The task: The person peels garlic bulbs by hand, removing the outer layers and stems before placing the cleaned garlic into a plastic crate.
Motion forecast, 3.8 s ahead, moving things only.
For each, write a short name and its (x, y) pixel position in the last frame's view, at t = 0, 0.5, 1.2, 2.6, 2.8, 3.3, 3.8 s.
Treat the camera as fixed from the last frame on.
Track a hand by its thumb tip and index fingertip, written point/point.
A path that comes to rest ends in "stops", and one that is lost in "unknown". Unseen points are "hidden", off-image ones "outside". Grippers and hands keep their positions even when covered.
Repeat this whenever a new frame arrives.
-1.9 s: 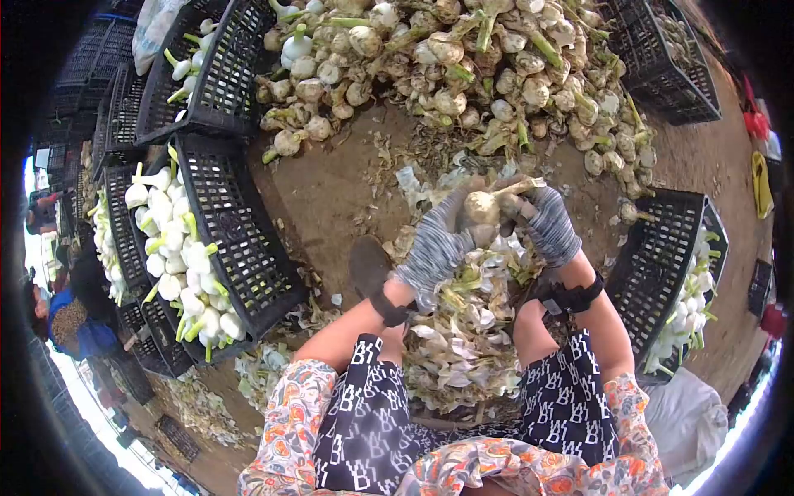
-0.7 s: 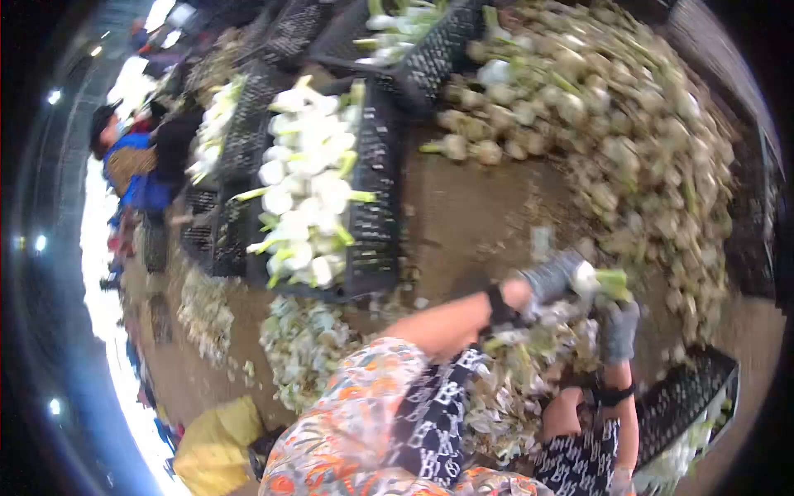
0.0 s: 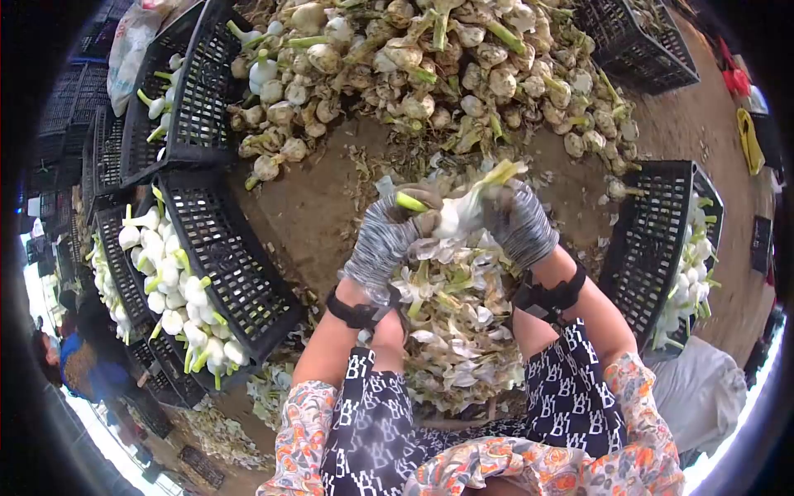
garlic bulb with stem: (444, 218) (424, 198) (691, 255) hidden hidden hidden hidden
garlic bulb with stem: hidden hidden hidden (497, 200) (499, 203) (477, 197) (485, 203)
left hand: (438, 221)/(436, 203) (399, 205)/(423, 189) (458, 175)/(444, 147) (505, 224)/(491, 181) (508, 228)/(493, 183) (457, 173)/(488, 190) (465, 182)/(486, 194)
right hand: (490, 197)/(480, 193) (522, 289)/(492, 273) (691, 275)/(674, 228) (515, 188)/(506, 180) (518, 194)/(509, 187) (511, 217)/(502, 205) (505, 213)/(502, 199)

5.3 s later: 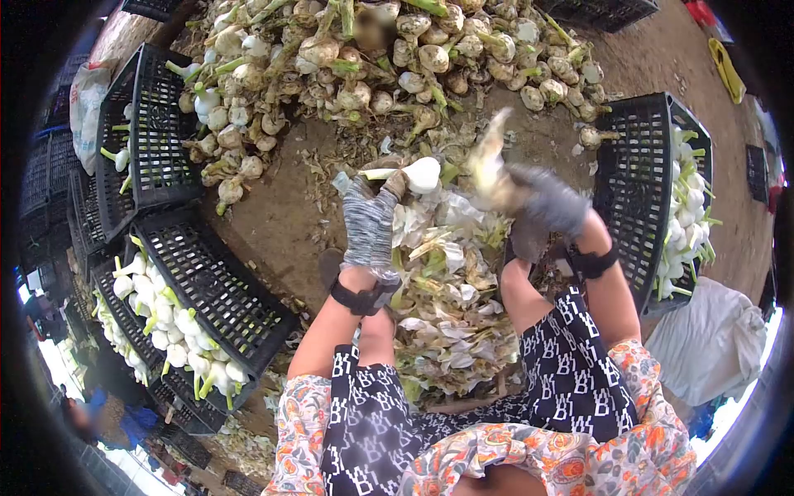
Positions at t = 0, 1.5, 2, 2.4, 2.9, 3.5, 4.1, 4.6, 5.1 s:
garlic bulb with stem: (423, 119) (448, 169) (433, 174) (435, 174) (433, 186) (443, 191) (449, 195) (454, 202) (442, 198)
left hand: (401, 173)/(396, 164) (466, 198)/(436, 148) (407, 163)/(443, 172) (420, 177)/(435, 171) (413, 146)/(439, 191) (431, 185)/(448, 169) (432, 190)/(432, 174) (442, 193)/(449, 174) (422, 180)/(428, 168)
right hand: (500, 206)/(497, 169) (468, 155)/(458, 150) (462, 182)/(459, 168) (459, 171)/(456, 160) (469, 195)/(462, 185) (493, 175)/(474, 168) (513, 138)/(496, 146) (475, 190)/(466, 175) (470, 212)/(458, 190)

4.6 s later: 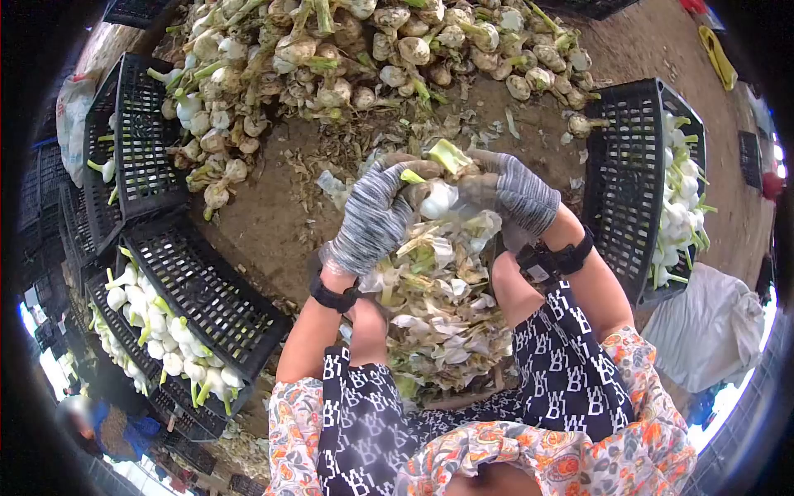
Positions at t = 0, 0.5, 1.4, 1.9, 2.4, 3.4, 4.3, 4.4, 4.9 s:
garlic bulb with stem: (334, 94) (334, 94) (334, 91) (435, 136) (445, 160) (435, 182) (394, 165) (393, 165) (391, 174)
left hand: (424, 190)/(430, 169) (403, 177)/(409, 164) (351, 114)/(312, 90) (431, 162)/(420, 113) (450, 188)/(423, 140) (449, 180)/(430, 160) (367, 162)/(383, 151) (370, 161)/(380, 152) (372, 170)/(373, 163)
right hand: (459, 184)/(449, 169) (456, 207)/(442, 185) (685, 226)/(668, 164) (442, 136)/(450, 99) (465, 154)/(459, 155) (469, 186)/(458, 169) (492, 178)/(482, 171) (463, 191)/(468, 164) (432, 157)/(430, 152)

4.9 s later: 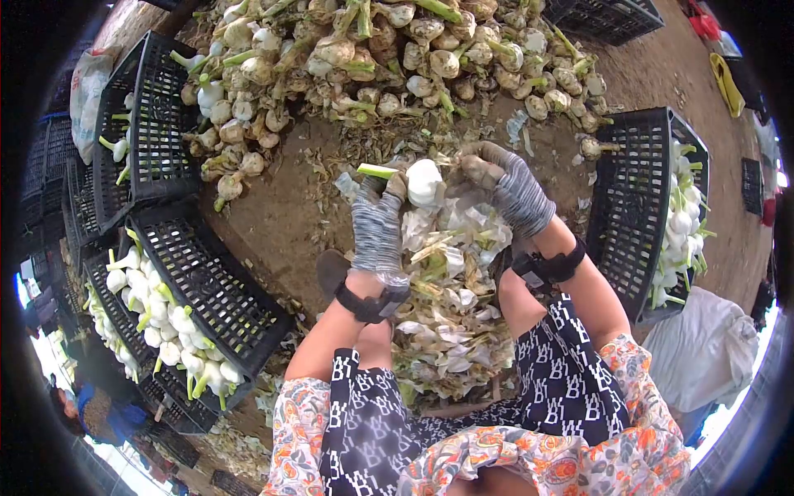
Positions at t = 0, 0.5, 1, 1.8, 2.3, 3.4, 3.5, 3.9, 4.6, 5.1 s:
garlic bulb with stem: (423, 181) (394, 181) (68, 182) hidden hidden hidden hidden hidden hidden hidden
garlic bulb with stem: hidden hidden hidden (419, 152) (432, 174) (438, 194) (436, 201) (410, 163) (409, 170) (144, 182)
left hand: (401, 176)/(401, 169) (361, 182)/(390, 166) (113, 163)/(135, 140) (431, 181)/(413, 127) (446, 198)/(425, 142) (433, 181)/(432, 167) (433, 192)/(433, 176) (382, 161)/(398, 148) (385, 165)/(393, 167) (133, 211)/(152, 174)
right hand: (463, 169)/(459, 164) (454, 222)/(453, 212) (463, 174)/(461, 162) (445, 137)/(435, 122) (453, 159)/(448, 145) (470, 162)/(465, 159) (463, 192)/(466, 167) (548, 198)/(529, 175) (476, 140)/(473, 127) (444, 191)/(440, 190)

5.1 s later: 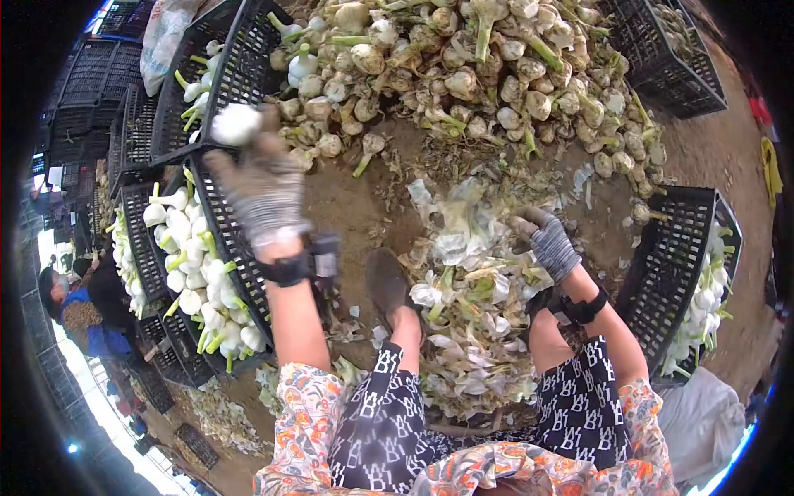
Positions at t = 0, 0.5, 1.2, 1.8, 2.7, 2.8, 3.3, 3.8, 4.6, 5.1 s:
small garlic bulb with stem: (372, 145) (418, 168) (491, 211) (486, 212) (487, 223) (483, 228) (501, 225) (482, 227) (490, 210) (592, 254)
left hand: (213, 149)/(247, 119) (381, 157)/(381, 138) (523, 241)/(505, 194) (514, 231)/(502, 201) (481, 207)/(495, 220) (476, 211)/(487, 223) (520, 227)/(506, 206) (484, 213)/(493, 202) (473, 201)/(471, 197) (525, 241)/(518, 208)
right hand: (515, 222)/(510, 220) (507, 244)/(500, 218) (524, 207)/(519, 206) (522, 213)/(517, 207) (527, 236)/(519, 216) (527, 238)/(515, 222) (528, 227)/(518, 221) (508, 238)/(505, 238) (506, 236)/(515, 201) (614, 246)/(585, 232)

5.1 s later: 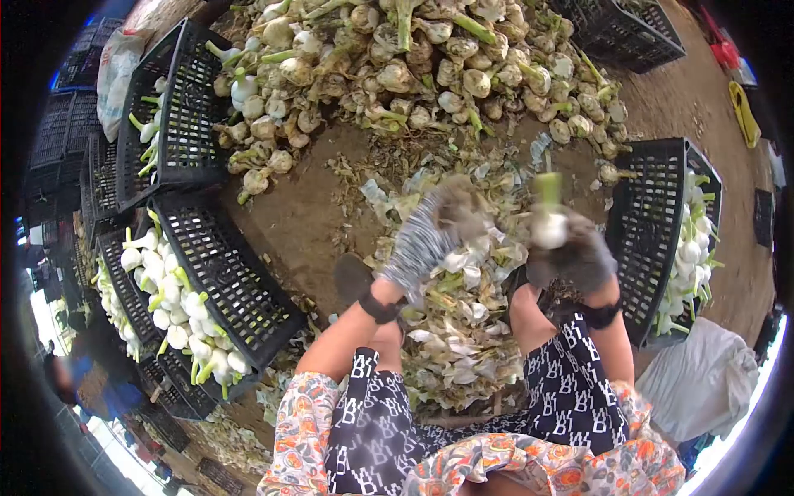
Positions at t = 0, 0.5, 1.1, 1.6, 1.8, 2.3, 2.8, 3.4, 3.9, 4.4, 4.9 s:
garlic bulb with stem: hidden hidden (420, 175) (453, 202) (455, 205) (445, 204) (443, 204) (435, 204) (449, 212) (453, 223) (442, 233)
left hand: (475, 225)/(464, 192) (381, 103)/(341, 92) (418, 165)/(426, 174) (463, 224)/(444, 184) (465, 229)/(444, 188) (424, 202)/(446, 188) (461, 217)/(444, 188) (417, 185)/(441, 188) (465, 235)/(450, 189) (471, 245)/(453, 201) (434, 195)/(459, 234)
right hand: (572, 214)/(541, 205) (602, 220)/(555, 197) (444, 208)/(447, 164) (474, 191)/(469, 180) (471, 193)/(467, 190) (474, 207)/(470, 194) (466, 201)/(462, 197) (469, 214)/(464, 198) (468, 217)/(469, 185) (473, 213)/(466, 206) (474, 235)/(461, 222)

